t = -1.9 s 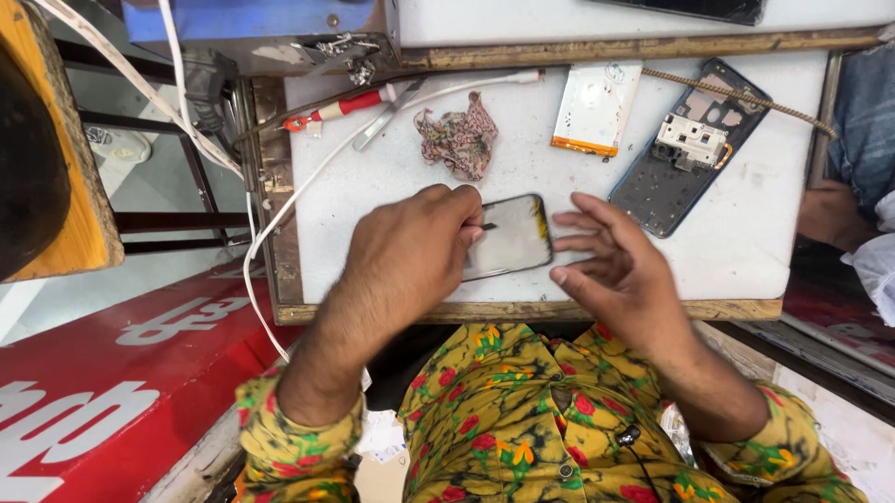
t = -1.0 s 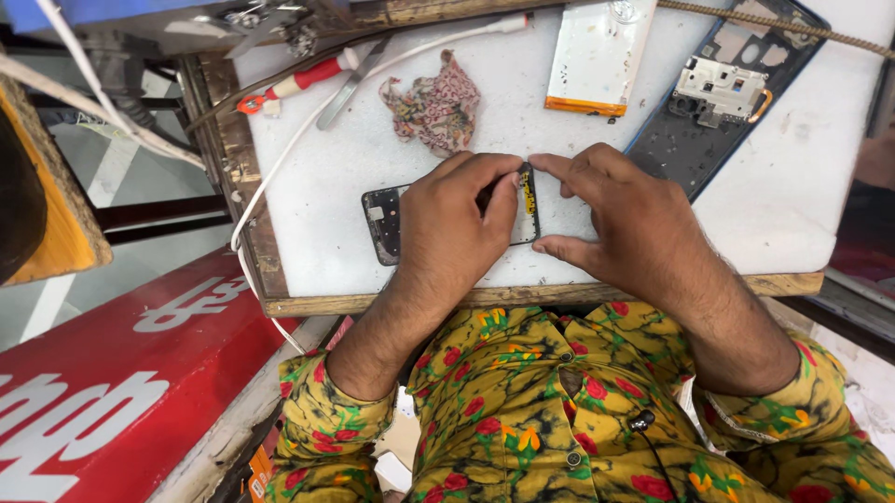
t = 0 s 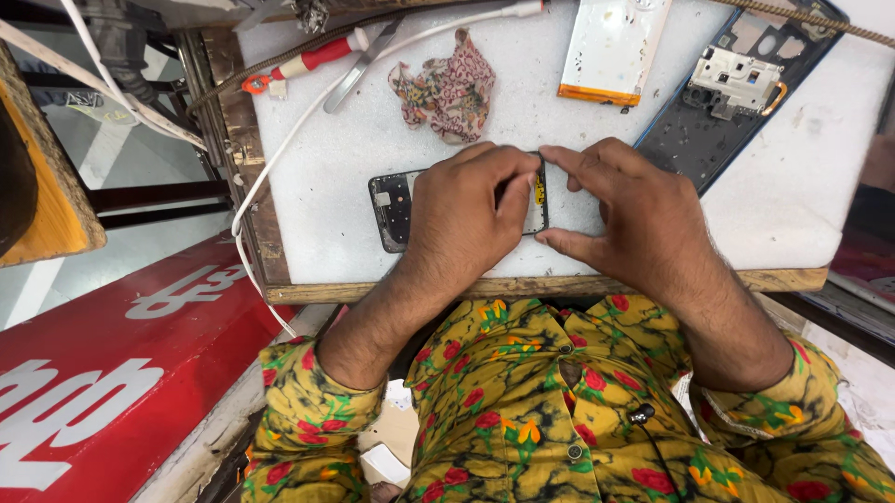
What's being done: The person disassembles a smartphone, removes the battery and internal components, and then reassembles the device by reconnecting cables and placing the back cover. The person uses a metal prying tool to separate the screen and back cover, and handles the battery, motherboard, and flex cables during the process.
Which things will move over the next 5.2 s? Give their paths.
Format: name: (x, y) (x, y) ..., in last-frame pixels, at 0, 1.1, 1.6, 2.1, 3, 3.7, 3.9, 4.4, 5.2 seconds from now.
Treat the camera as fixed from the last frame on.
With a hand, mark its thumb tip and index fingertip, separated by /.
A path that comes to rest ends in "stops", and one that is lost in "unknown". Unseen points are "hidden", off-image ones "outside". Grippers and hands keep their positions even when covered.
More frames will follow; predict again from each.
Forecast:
left hand: (525, 181)/(530, 170) (525, 201)/(532, 192) (525, 209)/(532, 204) (526, 213)/(530, 209) (524, 174)/(527, 163) (525, 174)/(527, 164) (524, 199)/(530, 192) (526, 201)/(530, 193) (523, 174)/(524, 165)

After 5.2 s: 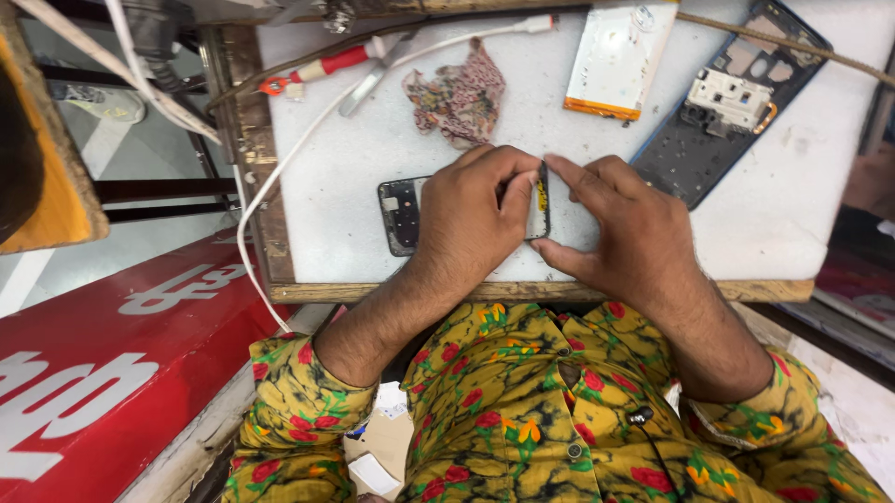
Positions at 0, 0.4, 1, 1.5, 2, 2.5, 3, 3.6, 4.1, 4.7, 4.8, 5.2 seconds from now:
small thin metal prying blade: hidden hidden hidden hidden hidden (476, 242) (494, 216) (515, 186) hidden hidden hidden hidden
left hand: (529, 176)/(529, 168) (528, 167)/(528, 159) (532, 170)/(533, 162) (533, 231)/(535, 228) (529, 236)/(538, 235) (464, 241)/(472, 225) (474, 275)/(473, 263) (510, 196)/(506, 182) (534, 175)/(526, 164) (505, 164)/(490, 175) (483, 166)/(470, 179) (379, 190)/(371, 195)
right hand: (540, 249)/(553, 157) (537, 248)/(549, 154) (539, 246)/(551, 158) (542, 248)/(549, 160) (543, 246)/(550, 160) (552, 238)/(550, 222) (543, 272)/(547, 253) (533, 249)/(533, 205) (534, 247)/(538, 213) (527, 244)/(534, 208) (525, 243)/(531, 205) (520, 246)/(522, 206)

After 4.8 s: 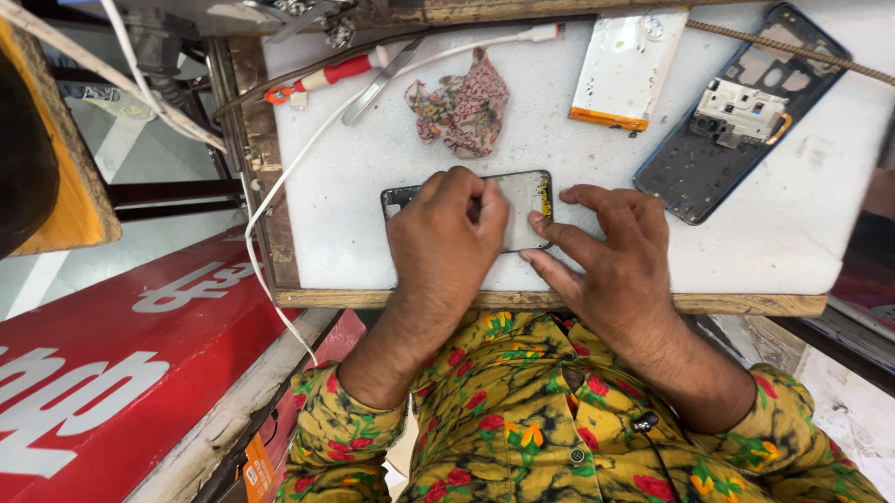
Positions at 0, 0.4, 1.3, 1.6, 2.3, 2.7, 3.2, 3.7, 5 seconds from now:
smartphone frame with grey metal plate: (467, 215) (464, 218) (448, 226) stops
left hand: (492, 183)/(478, 196) (388, 205)/(380, 210) (470, 279)/(464, 266) (484, 294)/(476, 258) (375, 201)/(365, 186) (375, 194)/(364, 181) (372, 193)/(361, 183) (388, 191)/(377, 182) (379, 192)/(372, 183)
right hand: (533, 259)/(539, 222) (527, 263)/(530, 223) (504, 284)/(507, 268) (520, 279)/(520, 278) (509, 284)/(520, 198) stops

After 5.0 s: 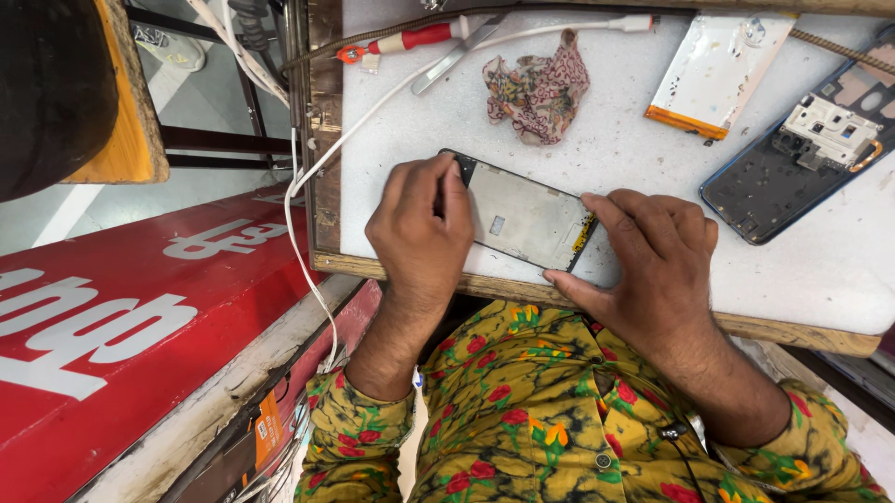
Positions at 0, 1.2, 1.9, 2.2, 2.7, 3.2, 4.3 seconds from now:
left hand: (448, 166)/(442, 155) (464, 171)/(460, 158) (471, 171)/(467, 163) (473, 171)/(468, 163) (478, 177)/(476, 172) (510, 203)/(509, 189) (554, 204)/(547, 197)

